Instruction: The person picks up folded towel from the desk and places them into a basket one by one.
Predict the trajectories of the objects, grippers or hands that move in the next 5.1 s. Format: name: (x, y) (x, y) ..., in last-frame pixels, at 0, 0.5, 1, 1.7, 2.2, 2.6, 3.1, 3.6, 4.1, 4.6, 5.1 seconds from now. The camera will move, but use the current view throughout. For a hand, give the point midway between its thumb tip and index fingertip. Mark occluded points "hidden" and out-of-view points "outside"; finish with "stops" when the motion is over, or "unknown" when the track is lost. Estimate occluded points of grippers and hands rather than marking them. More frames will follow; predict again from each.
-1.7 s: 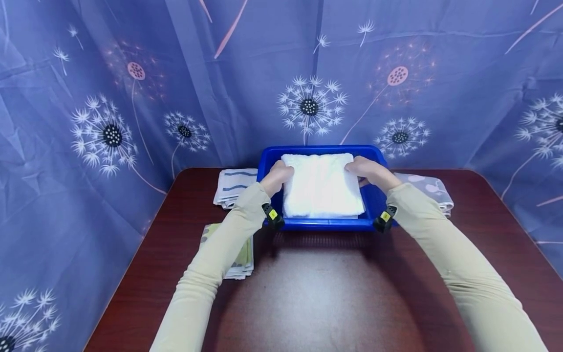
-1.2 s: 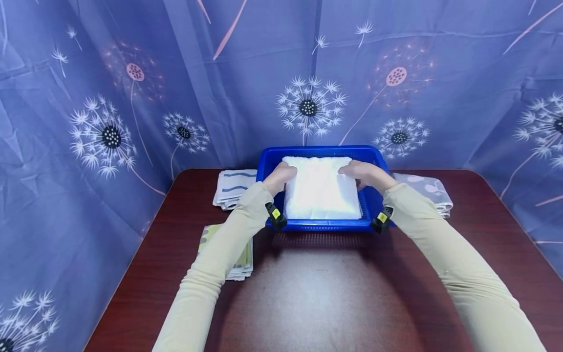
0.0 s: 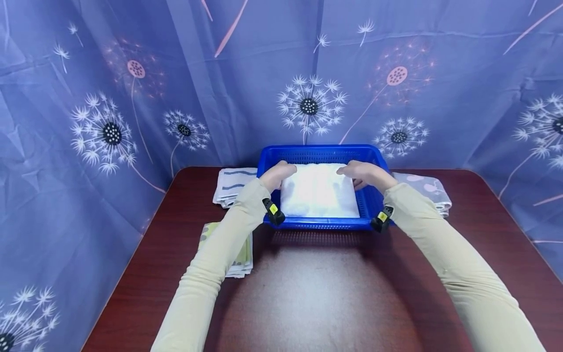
gray towel with pink pattern: (428, 192) (428, 192) (428, 192) (428, 192) (428, 192) (428, 192) (428, 192) (428, 192) (428, 192) (428, 192) (411, 193)
left hand: (291, 167) (288, 166) (290, 173) (275, 180) (261, 181) (262, 191) (264, 198) (267, 200) stops
right hand: (346, 168) (346, 174) (353, 168) (363, 168) (378, 163) (402, 159) (414, 167) (427, 176) (440, 179) (448, 186) (446, 188)

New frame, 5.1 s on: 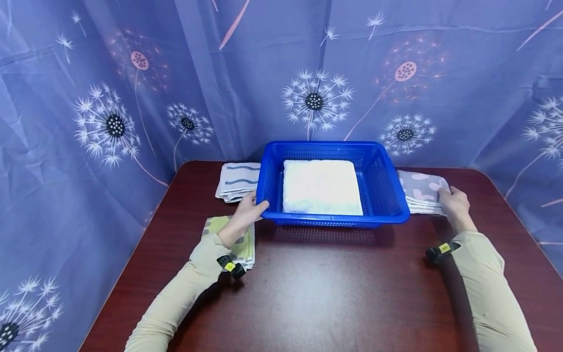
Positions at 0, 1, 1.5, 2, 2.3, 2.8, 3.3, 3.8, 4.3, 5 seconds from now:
gray towel with pink pattern: (424, 193) (424, 196) (425, 198) (426, 201) (426, 201) (426, 204) (424, 206) (425, 210) (426, 211) (428, 214)
right hand: (452, 187) (449, 193) (447, 196) (446, 197) (446, 196) (446, 200) (445, 201) stops

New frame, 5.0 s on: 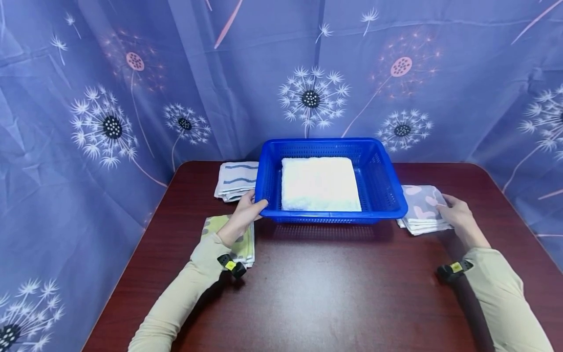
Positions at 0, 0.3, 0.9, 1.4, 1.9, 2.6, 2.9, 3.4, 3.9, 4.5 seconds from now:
gray towel with pink pattern: (423, 208) (423, 209) (423, 211) (424, 213) (423, 214) (423, 217) (422, 219) (422, 222) (422, 222) (420, 229)
right hand: (442, 200) (443, 201) (443, 201) (444, 203) (444, 205) (442, 207) (442, 208) (439, 211) (439, 203) (436, 209)

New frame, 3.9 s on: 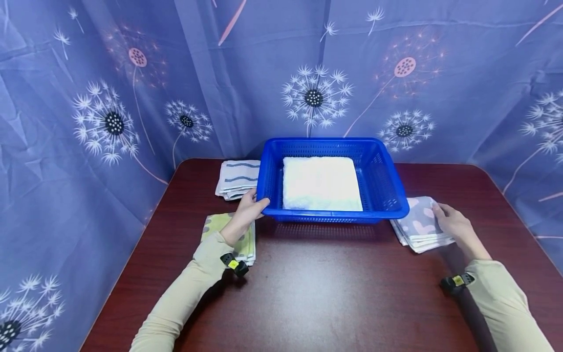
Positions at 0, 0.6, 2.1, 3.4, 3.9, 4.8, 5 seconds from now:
gray towel with pink pattern: (423, 223) (421, 229) (418, 238) hidden (410, 252) (401, 255) (399, 255)
right hand: (440, 204) (438, 210) (433, 221) unknown

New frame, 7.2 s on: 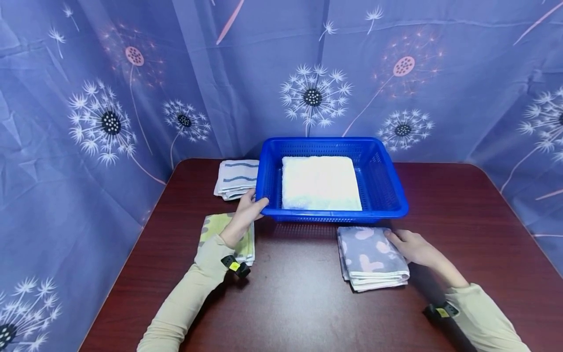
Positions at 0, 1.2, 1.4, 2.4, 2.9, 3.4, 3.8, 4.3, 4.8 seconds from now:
gray towel with pink pattern: (372, 257) (350, 258) (346, 259) (334, 257) (332, 257) (328, 257) stops
left hand: (269, 194) (269, 194) (269, 194) (269, 194) (269, 194) (269, 194) (269, 194) (269, 192) (259, 202)
right hand: (389, 237) (368, 241) (365, 241) (355, 242) (353, 242) (350, 242) (348, 243) (352, 242) (353, 244)

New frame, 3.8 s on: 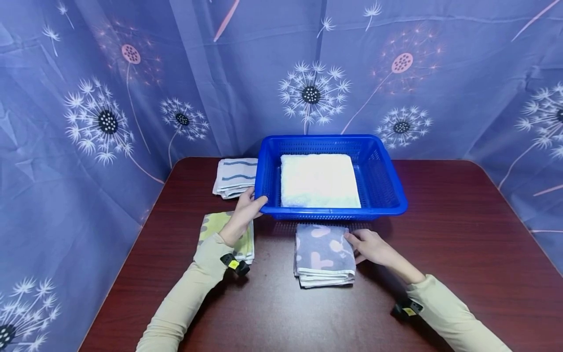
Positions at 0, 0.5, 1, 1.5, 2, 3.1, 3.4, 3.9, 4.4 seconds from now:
left hand: (268, 193) (268, 191) (258, 200) (278, 235) (293, 238) (304, 240) (305, 238) (305, 234) (302, 229)
right hand: (347, 240) (351, 240) (352, 241) (353, 240) (353, 238) (347, 234) (347, 232) stops

